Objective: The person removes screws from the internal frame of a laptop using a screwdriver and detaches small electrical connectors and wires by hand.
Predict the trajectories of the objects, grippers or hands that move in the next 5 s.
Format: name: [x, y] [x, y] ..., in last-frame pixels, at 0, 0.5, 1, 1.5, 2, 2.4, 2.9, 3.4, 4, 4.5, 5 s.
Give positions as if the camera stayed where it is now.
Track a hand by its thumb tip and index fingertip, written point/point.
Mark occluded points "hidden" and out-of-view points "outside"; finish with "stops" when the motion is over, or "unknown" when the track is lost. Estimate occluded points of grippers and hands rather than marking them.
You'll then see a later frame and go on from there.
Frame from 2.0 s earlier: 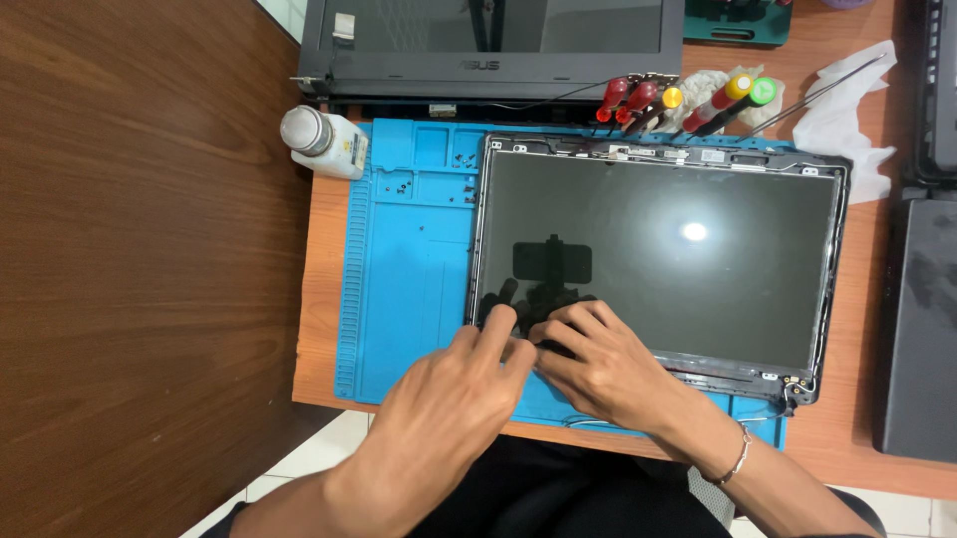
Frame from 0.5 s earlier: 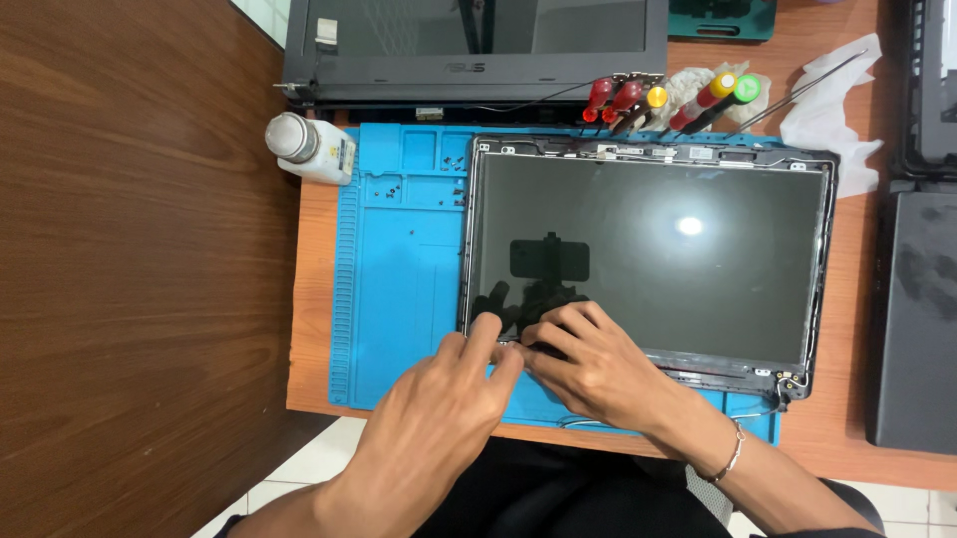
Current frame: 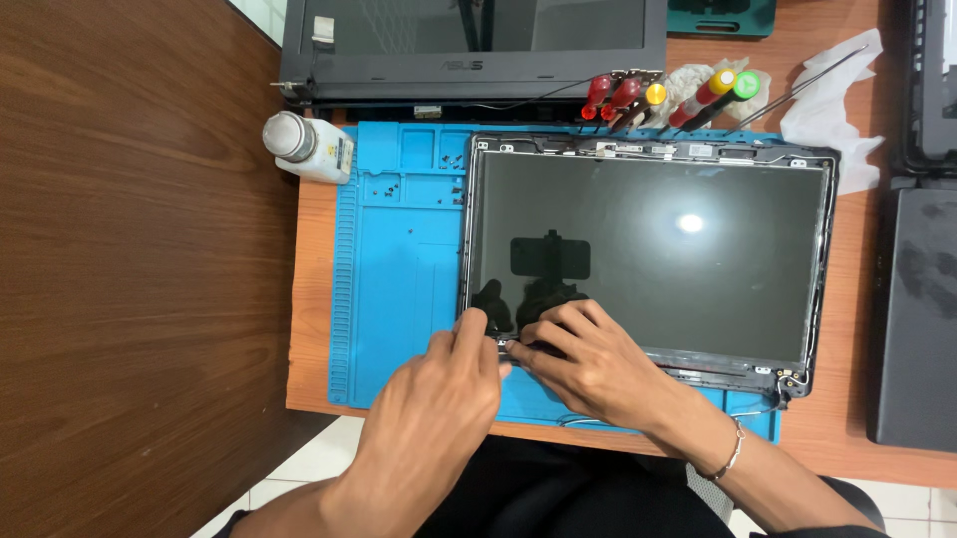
lime green precision screwdriver: hidden hidden hidden hidden hidden hidden [419, 339] [369, 320] [327, 281] [324, 222] [328, 237]
left hand: [492, 370]/[460, 374] [452, 379]/[452, 380] [457, 383]/[458, 381] [475, 378]/[476, 370] [456, 386]/[465, 379] [454, 382]/[469, 369] [425, 346]/[405, 342] [372, 327]/[360, 320] [330, 287]/[324, 273] [323, 231]/[320, 219] [324, 240]/[323, 235]
right hand: [535, 373]/[515, 350] [535, 373]/[512, 350] [536, 373]/[511, 348] [535, 373]/[516, 352] [532, 372]/[515, 349] [533, 375]/[516, 353] [532, 370]/[507, 337] [512, 369]/[487, 331] [470, 288]/[468, 273] [449, 264]/[446, 244] [454, 261]/[446, 224]

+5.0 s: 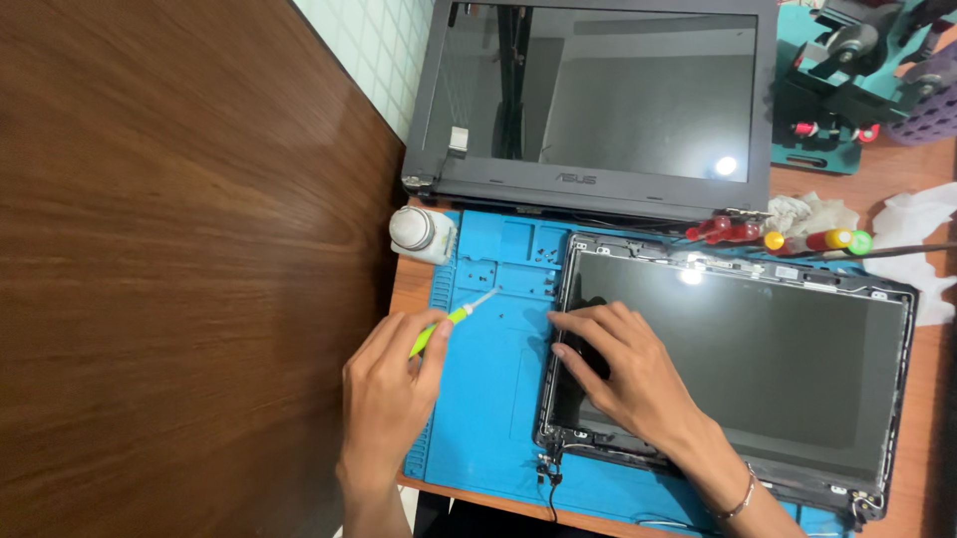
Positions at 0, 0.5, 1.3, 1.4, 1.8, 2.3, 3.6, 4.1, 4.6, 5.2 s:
lime green precision screwdriver: [447, 321] [522, 380] [629, 409] [643, 411] [701, 416] [777, 397] [902, 295] [922, 299] [942, 304] hidden
left hand: [445, 326]/[440, 318] [513, 376]/[503, 374] [618, 408]/[613, 400] [632, 410]/[625, 400] [701, 418]/[693, 405] [780, 405]/[769, 393] [904, 312]/[906, 309] [903, 308]/[906, 305] [910, 323]/[949, 303] [910, 321]/[939, 303]
right hand: [559, 353]/[554, 315] [591, 370]/[586, 345] [684, 396]/[680, 381] [697, 401]/[695, 384] [739, 406]/[743, 391] [814, 400]/[830, 360] [881, 354]/[899, 319] [890, 354]/[892, 323] [884, 356]/[889, 325] [880, 356]/[888, 326]

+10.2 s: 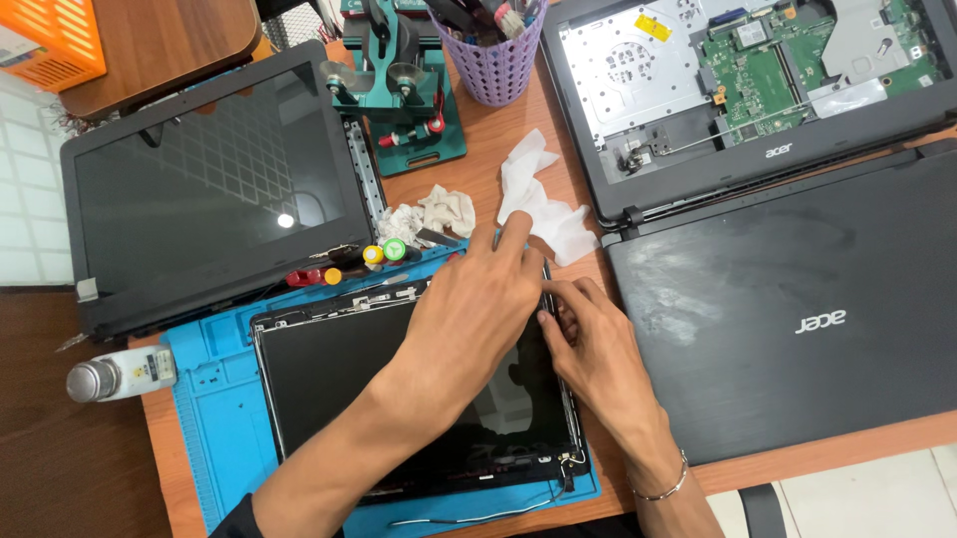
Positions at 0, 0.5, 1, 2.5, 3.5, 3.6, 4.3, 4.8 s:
lime green precision screwdriver: hidden hidden [412, 344] [143, 473] [164, 503] [172, 502] [211, 513] [262, 513]
left hand: [502, 292]/[509, 262] [489, 298]/[501, 271] [414, 355]/[394, 357] [147, 467]/[144, 462] [155, 502]/[147, 504] [166, 501]/[159, 504] [201, 512]/[194, 513] [263, 511]/[248, 508]
right hand: [541, 315]/[542, 287] [543, 320]/[538, 289] [513, 347]/[517, 311] [259, 423]/[256, 393] [247, 452]/[236, 422] [255, 450]/[247, 430] [300, 448]/[294, 433] [352, 454]/[342, 437]

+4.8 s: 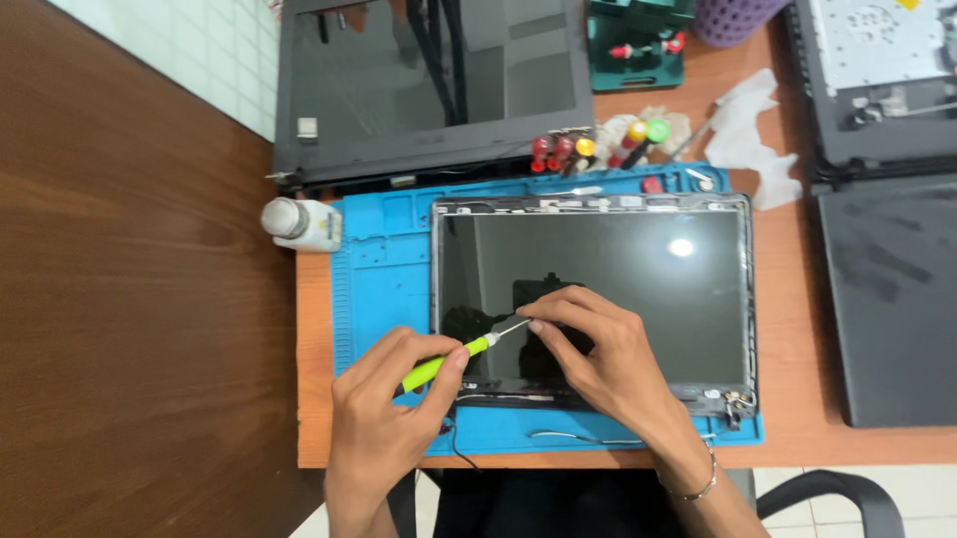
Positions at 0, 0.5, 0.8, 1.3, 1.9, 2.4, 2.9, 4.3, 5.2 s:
lime green precision screwdriver: [461, 353] [584, 364] [659, 378] [701, 401] hidden hidden hidden hidden hidden
left hand: [461, 352]/[449, 344] [604, 364]/[591, 359] [678, 383]/[665, 374] [720, 401]/[700, 397] [730, 398]/[715, 395] [725, 403]/[697, 386] [719, 393]/[690, 375] [712, 418]/[712, 400] [715, 416]/[721, 399]
right hand: [534, 328]/[526, 309] [638, 344]/[631, 318] [728, 361]/[737, 313] [736, 371]/[760, 321] [730, 367]/[753, 322] stops

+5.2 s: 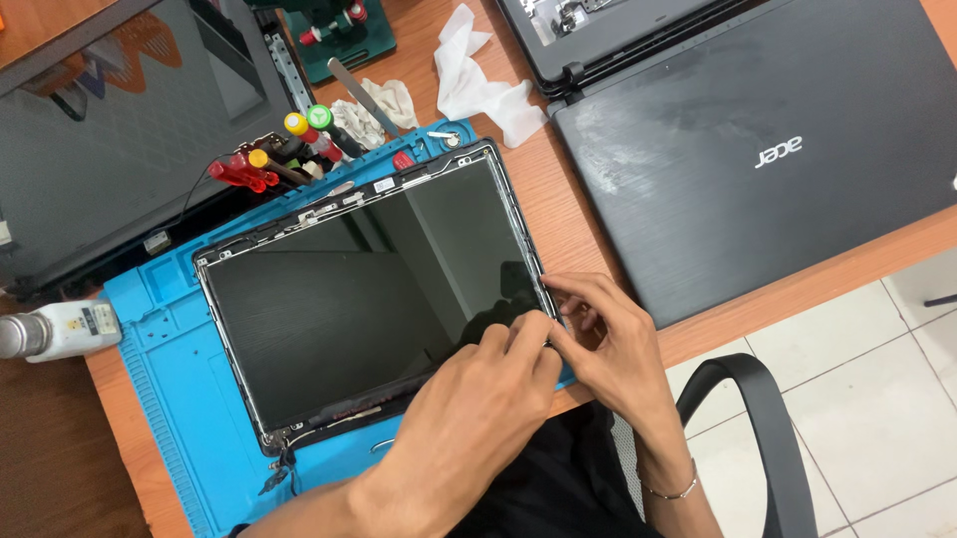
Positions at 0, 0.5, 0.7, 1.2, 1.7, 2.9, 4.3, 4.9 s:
lime green precision screwdriver: hidden hidden hidden hidden hidden [391, 364] [199, 438] [208, 434]
left hand: [517, 385]/[514, 368] [531, 385]/[525, 368] [498, 375]/[493, 358] [510, 373]/[503, 352] [504, 381]/[501, 359] [394, 372]/[381, 362] [191, 459]/[206, 451] [203, 452]/[201, 449]
right hand: [546, 323]/[544, 277] [546, 324]/[544, 279] [543, 324]/[545, 277] [544, 322]/[546, 278] [543, 324]/[544, 277] [552, 315]/[550, 271] [495, 287]/[489, 249] [371, 344]/[355, 309]

